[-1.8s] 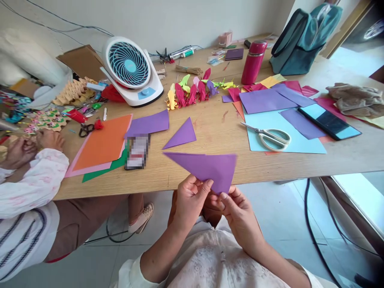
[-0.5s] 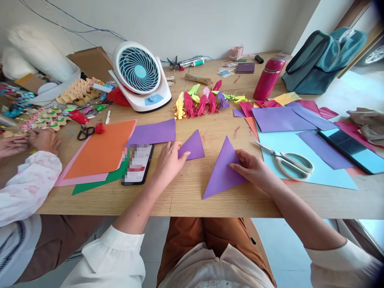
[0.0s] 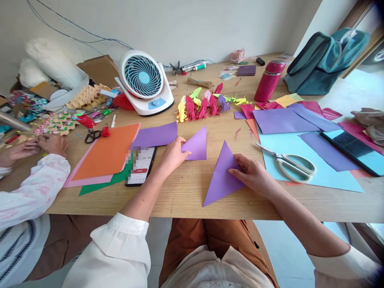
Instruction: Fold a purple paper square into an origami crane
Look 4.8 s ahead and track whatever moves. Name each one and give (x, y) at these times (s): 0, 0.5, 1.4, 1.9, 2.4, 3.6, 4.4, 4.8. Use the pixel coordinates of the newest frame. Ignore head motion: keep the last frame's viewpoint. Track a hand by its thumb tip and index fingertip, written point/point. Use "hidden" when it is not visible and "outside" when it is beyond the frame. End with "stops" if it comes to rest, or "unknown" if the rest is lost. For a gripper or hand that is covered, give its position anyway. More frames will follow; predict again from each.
large folded purple paper triangle: (224, 175) (224, 175) (220, 177) (221, 175) (226, 171) (221, 165) (220, 168) (217, 165)
small purple paper triangle: (196, 146) (175, 126) (175, 131) stops
left hand: (189, 153)/(185, 144) (167, 130)/(168, 123) (219, 173)/(210, 177) (216, 171)/(208, 168) (219, 172)/(213, 172) (213, 166)/(210, 169) (212, 169)/(212, 166) (207, 165)/(207, 163)
right hand: (230, 170)/(229, 168) (229, 169)/(227, 164) (228, 172)/(224, 160) (227, 170)/(224, 160) (231, 167)/(231, 164) (231, 164)/(237, 169) (229, 166)/(230, 163) (229, 168)/(229, 164)

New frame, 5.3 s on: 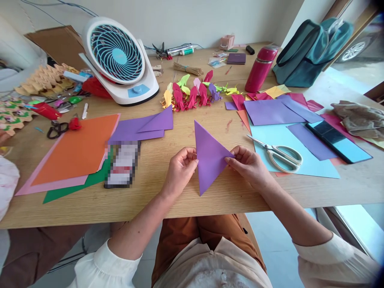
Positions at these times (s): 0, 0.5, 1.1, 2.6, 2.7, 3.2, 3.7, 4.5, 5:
large folded purple paper triangle: (210, 158) (209, 155) (208, 155) (215, 168) (215, 167) (214, 169) (215, 175) (216, 177) (216, 178)
left hand: (199, 161)/(200, 157) (199, 157)/(196, 159) (198, 158)/(195, 158) (205, 168)/(205, 166) (206, 167)/(205, 165) (203, 168)/(203, 169) (209, 170)/(210, 169) (212, 166)/(208, 165) (205, 162)/(212, 162)
right hand: (225, 157)/(231, 160) (223, 159)/(231, 161) (226, 157)/(230, 160) (221, 163)/(219, 153) (220, 165)/(218, 151) (221, 164)/(222, 163) (220, 167)/(221, 167) (224, 165)/(218, 165) (225, 164)/(220, 167)

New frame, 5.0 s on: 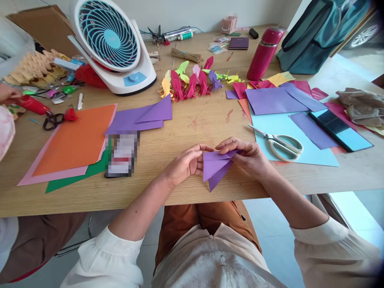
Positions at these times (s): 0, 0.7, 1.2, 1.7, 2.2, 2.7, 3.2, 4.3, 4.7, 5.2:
large folded purple paper triangle: (215, 166) (208, 151) (198, 141) (196, 142) (197, 142) (194, 139) (191, 136) (206, 127) (206, 127) (199, 127)
left hand: (205, 151)/(212, 151) (208, 149)/(206, 140) (194, 137)/(188, 127) (191, 139)/(187, 131) (194, 139)/(187, 132) (189, 136)/(183, 131) (185, 135)/(179, 129) (206, 148)/(201, 155) (206, 149)/(201, 154) (202, 147)/(197, 153)
right hand: (225, 153)/(220, 155) (226, 147)/(225, 136) (201, 156)/(205, 165) (195, 156)/(203, 163) (196, 158)/(202, 164) (199, 158)/(199, 163) (194, 166)/(196, 170) (201, 154)/(206, 163) (201, 155)/(206, 162) (205, 148)/(205, 155)

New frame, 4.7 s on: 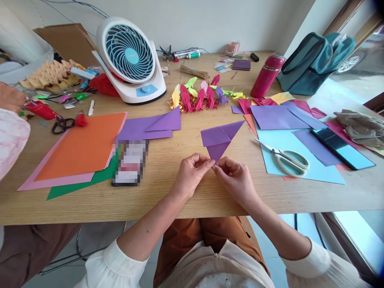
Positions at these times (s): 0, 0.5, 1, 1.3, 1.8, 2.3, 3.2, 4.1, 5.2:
large folded purple paper triangle: (219, 140) (212, 140) (228, 146) (234, 149) (236, 148) (233, 156) (240, 165) (225, 163) (226, 166)
left hand: (219, 161)/(213, 166) (215, 159)/(209, 164) (224, 165)/(217, 170) (217, 166)/(216, 171) (220, 168)/(218, 171) (216, 162)/(214, 166) (221, 166)/(223, 168) (218, 168)/(224, 166) (222, 171)/(225, 171)
right hand: (213, 167)/(217, 173) (218, 160)/(216, 166) (217, 162)/(220, 167) (219, 162)/(221, 169) (220, 165)/(222, 170) (212, 168)/(217, 170) (213, 169)/(222, 173) (229, 168)/(227, 165) (229, 169)/(226, 169)

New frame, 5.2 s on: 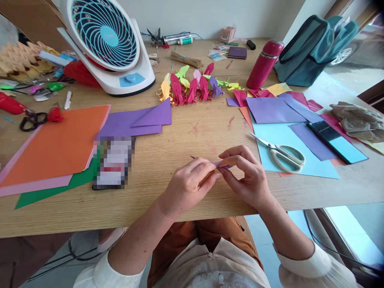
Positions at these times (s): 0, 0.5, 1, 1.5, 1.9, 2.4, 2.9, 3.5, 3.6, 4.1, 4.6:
large folded purple paper triangle: (220, 166) (222, 166) (222, 165) (221, 163) (202, 148) (222, 152) (221, 151) (211, 146) (203, 144) (195, 152) (190, 158)
left hand: (215, 172)/(219, 171) (212, 168)/(217, 170) (212, 166)/(218, 167) (206, 159)/(206, 157) (190, 141)/(183, 145) (202, 147)/(202, 153) (202, 149)/(201, 153) (195, 146)/(188, 150) (192, 149)/(184, 152) (184, 161)/(177, 161) (193, 173)/(192, 165)
right hand: (222, 168)/(219, 169) (222, 167)/(219, 166) (221, 167)/(219, 165) (223, 168)/(226, 153) (209, 167)/(211, 146) (206, 163)/(203, 159) (202, 166)/(203, 169) (204, 163)/(205, 168) (207, 162)/(212, 169) (209, 167)/(215, 176) (205, 169)/(212, 178)

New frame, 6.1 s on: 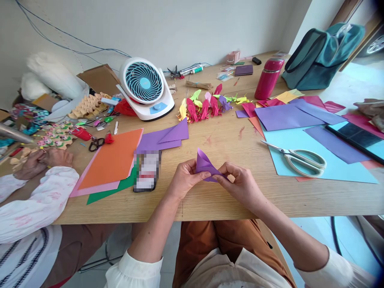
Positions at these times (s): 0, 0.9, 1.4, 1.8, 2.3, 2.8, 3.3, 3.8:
large folded purple paper triangle: (206, 166) (209, 169) (211, 171) (210, 173) stops
left hand: (213, 175)/(209, 168) (215, 174)/(209, 170) (212, 173)/(207, 165) (214, 175)/(209, 171) (212, 171)/(207, 167) (214, 171)/(209, 166) (210, 167)/(205, 162) (207, 163)/(204, 158)
right hand: (215, 176)/(219, 181) (213, 176)/(219, 182) (214, 177)/(222, 184) (214, 179)/(225, 185) stops

